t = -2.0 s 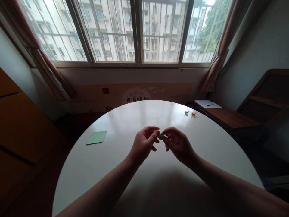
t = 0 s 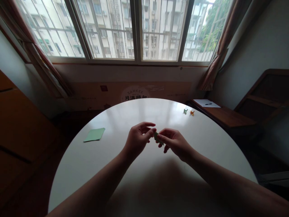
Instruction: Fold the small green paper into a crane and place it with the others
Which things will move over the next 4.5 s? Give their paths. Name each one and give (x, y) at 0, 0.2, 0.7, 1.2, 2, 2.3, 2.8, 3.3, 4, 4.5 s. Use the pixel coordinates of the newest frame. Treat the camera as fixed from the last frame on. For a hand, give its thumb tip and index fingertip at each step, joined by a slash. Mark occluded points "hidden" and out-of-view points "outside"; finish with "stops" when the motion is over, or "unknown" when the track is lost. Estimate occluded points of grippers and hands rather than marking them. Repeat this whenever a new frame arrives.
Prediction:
small green partly folded origami paper: (158, 138) (160, 133) (160, 137) (163, 136) (162, 138) (161, 139) (162, 137) (162, 138) (163, 140) (162, 142)
left hand: (156, 129)/(155, 126) (153, 123)/(153, 126) (159, 132)/(159, 133) (160, 131)/(161, 131) (159, 132)/(161, 131) (159, 132)/(161, 133) (160, 132)/(161, 133) (160, 133)/(161, 134) (152, 125)/(151, 127) (160, 132)/(159, 136)
right hand: (157, 136)/(157, 138) (160, 132)/(160, 136) (160, 133)/(160, 133) (163, 134)/(163, 131) (163, 134)/(163, 133) (161, 136)/(161, 133) (161, 136)/(160, 132) (159, 139)/(162, 133) stops

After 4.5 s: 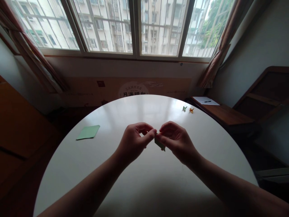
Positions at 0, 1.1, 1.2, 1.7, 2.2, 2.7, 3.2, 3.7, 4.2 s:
right hand: (156, 137)/(161, 134) (157, 130)/(156, 138) (156, 133)/(157, 139) (157, 134)/(158, 138) (156, 132)/(158, 136) stops

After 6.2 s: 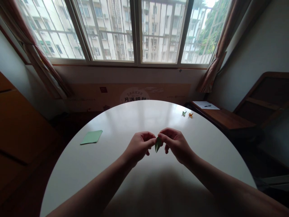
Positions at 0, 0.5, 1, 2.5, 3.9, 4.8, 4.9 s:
small green partly folded origami paper: (158, 143) (158, 138) (156, 143) (158, 145) (156, 138) stops
right hand: (159, 135)/(158, 138) (158, 134)/(158, 136) (156, 139)/(156, 141) (160, 143)/(159, 143) (157, 140)/(157, 140) (156, 136)/(157, 140) (157, 136)/(157, 140)

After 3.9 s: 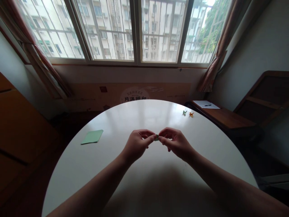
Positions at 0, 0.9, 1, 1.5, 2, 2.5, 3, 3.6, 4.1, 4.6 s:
small green partly folded origami paper: (157, 137) (158, 137) (158, 137) (157, 133) (156, 136) (158, 144) (156, 144) (156, 144) (155, 142) (155, 142)
left hand: (158, 137)/(158, 139) (159, 137)/(158, 140) (159, 137)/(157, 140) (157, 134)/(154, 140) (155, 134)/(153, 138) (157, 139)/(154, 143) (150, 127)/(150, 135) (156, 139)/(155, 140) (156, 137)/(155, 140) (156, 135)/(155, 140)
right hand: (158, 139)/(159, 139) (158, 136)/(158, 140) (158, 136)/(158, 139) (161, 133)/(161, 136) (159, 135)/(157, 139) (159, 145)/(162, 149) (157, 146)/(159, 149) (156, 142)/(158, 146) (154, 146)/(156, 149) (154, 149)/(156, 152)

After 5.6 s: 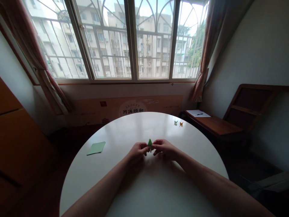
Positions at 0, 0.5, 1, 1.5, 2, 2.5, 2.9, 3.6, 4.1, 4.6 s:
small green partly folded origami paper: (150, 144) (150, 144) (150, 141) (152, 141) (150, 139) (151, 138) (152, 136) (152, 139) stops
left hand: (152, 148)/(151, 151) (153, 149)/(151, 153) (152, 144)/(150, 150) (150, 141)/(150, 143) (150, 141)/(150, 144) (147, 142)/(148, 142) (149, 142)/(151, 143) (150, 141)/(151, 140) stops
right hand: (150, 146)/(151, 148) (149, 144)/(151, 145) (149, 142)/(150, 144) (152, 142)/(152, 143) (150, 140)/(150, 140) (149, 142)/(149, 142) (151, 139)/(149, 141) (150, 142)/(149, 143) stops

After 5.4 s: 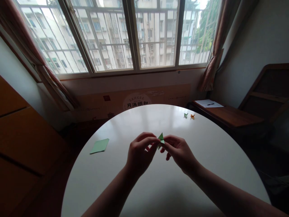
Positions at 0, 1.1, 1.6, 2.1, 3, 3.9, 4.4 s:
left hand: (159, 142)/(161, 143) (164, 145)/(160, 140) (164, 145)/(162, 142) (162, 142)/(163, 142) (165, 143)/(164, 144) (165, 145)/(164, 145) (165, 147)/(166, 147)

